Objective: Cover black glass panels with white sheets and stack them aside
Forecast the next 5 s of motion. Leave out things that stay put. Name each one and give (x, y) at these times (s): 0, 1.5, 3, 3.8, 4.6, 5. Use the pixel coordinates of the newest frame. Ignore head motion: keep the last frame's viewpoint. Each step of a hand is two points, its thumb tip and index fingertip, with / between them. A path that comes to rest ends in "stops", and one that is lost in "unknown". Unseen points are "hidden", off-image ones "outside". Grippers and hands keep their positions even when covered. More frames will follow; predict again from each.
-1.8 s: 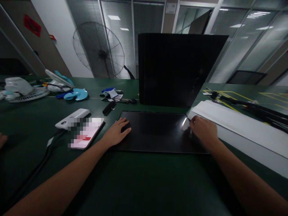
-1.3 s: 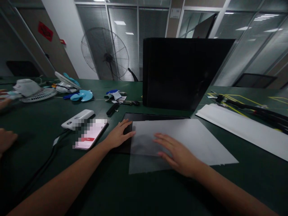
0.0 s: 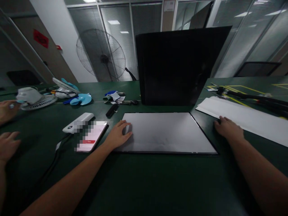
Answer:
translucent white sheet: (243, 117) (263, 127) (205, 136) (158, 134) stops
translucent white sheet: hidden hidden (248, 122) (248, 122) (248, 122) (260, 127)
right hand: (216, 121)/(221, 117) (226, 119)/(231, 117) (165, 142)/(164, 142) (179, 131)/(180, 125) (214, 121)/(215, 119) (206, 121)/(212, 117)

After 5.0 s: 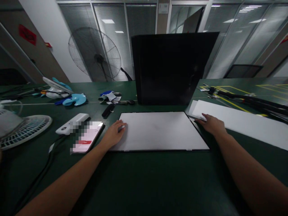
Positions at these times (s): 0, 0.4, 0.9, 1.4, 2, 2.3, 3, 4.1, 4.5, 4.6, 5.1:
translucent white sheet: (241, 121) (236, 122) (184, 132) (162, 129) (155, 129) (155, 129) (155, 129) hidden hidden hidden hidden
opaque white sheet: hidden hidden (228, 116) (228, 116) (228, 116) (251, 126) (176, 128) (154, 129) stops
left hand: (124, 128)/(126, 124) (124, 128)/(126, 124) (129, 126)/(126, 122) (131, 132)/(125, 122) (124, 130)/(128, 124) (127, 131)/(128, 125) (127, 126)/(126, 124) (126, 129)/(125, 122) stops
right hand: (199, 118)/(204, 115) (198, 114)/(200, 116) (152, 159)/(144, 141) (165, 134)/(164, 128) (202, 118)/(205, 116) (208, 115)/(209, 116) (154, 152)/(147, 148) (166, 137)/(163, 127) (167, 148)/(159, 130) (165, 155)/(156, 134) (161, 151)/(157, 144)

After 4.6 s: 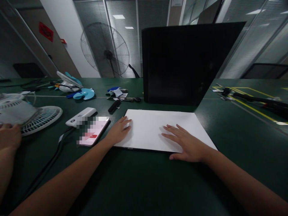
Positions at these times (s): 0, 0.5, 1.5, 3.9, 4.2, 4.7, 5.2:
black glass panel: hidden hidden (168, 125) hidden hidden hidden (198, 158)
opaque white sheet: (161, 130) (161, 130) (163, 119) hidden hidden hidden (240, 112)
left hand: (130, 127)/(131, 121) (130, 127)/(131, 120) (130, 130)/(134, 120) (130, 122)/(132, 120) (130, 122)/(131, 119) (129, 122)/(131, 119) (125, 117)/(129, 117)
right hand: (171, 159)/(162, 134) (166, 154)/(162, 146) (193, 133)/(195, 136) unknown

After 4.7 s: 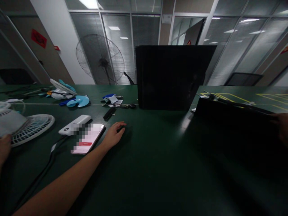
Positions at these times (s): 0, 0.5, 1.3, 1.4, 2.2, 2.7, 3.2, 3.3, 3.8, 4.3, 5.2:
black glass panel: hidden (185, 158) (155, 136) stops
translucent white sheet: hidden (226, 136) (226, 136) (226, 136) (217, 128) (200, 130) (179, 133) (174, 133) (158, 137) (157, 135) (156, 134)
left hand: (125, 128)/(127, 125) (121, 123)/(125, 123) (129, 135)/(129, 129) (129, 135)/(129, 129) (129, 135)/(129, 128) (129, 135)/(129, 128) (128, 130)/(127, 126) (127, 129)/(126, 124) (124, 135)/(131, 128) (128, 135)/(129, 129) (128, 134)/(129, 129)

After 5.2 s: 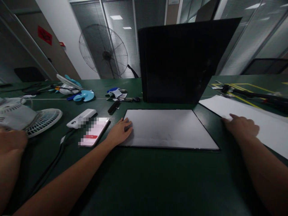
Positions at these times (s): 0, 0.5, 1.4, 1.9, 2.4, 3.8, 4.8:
translucent white sheet: hidden hidden (232, 110) (232, 110) (232, 110) (231, 110) (160, 126)
opaque white sheet: (248, 119) (260, 122) (205, 127) (165, 127) (164, 128) (164, 128) hidden
right hand: (224, 118)/(232, 116) (230, 117)/(235, 120) (182, 134)/(182, 133) (168, 145)/(162, 140) (217, 118)/(226, 117) (217, 117)/(221, 119) (174, 131)/(173, 122)

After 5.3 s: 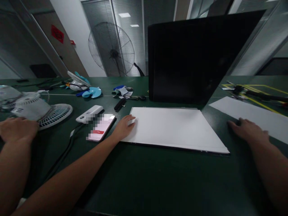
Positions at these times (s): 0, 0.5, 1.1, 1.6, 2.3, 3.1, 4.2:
translucent white sheet: (252, 116) (270, 127) (233, 134) (171, 125) (167, 126) (166, 126) (169, 122)
left hand: (134, 123)/(135, 118) (135, 123)/(136, 119) (135, 121)/(136, 119) (136, 124)/(133, 116) (132, 124)/(135, 117) (136, 125)/(136, 118) (131, 117)/(135, 116)
right hand: (231, 119)/(240, 118) (230, 120)/(237, 118) (193, 123)/(195, 123) (176, 134)/(173, 119) (199, 121)/(206, 117) (195, 124)/(202, 129) (183, 144)/(177, 141)

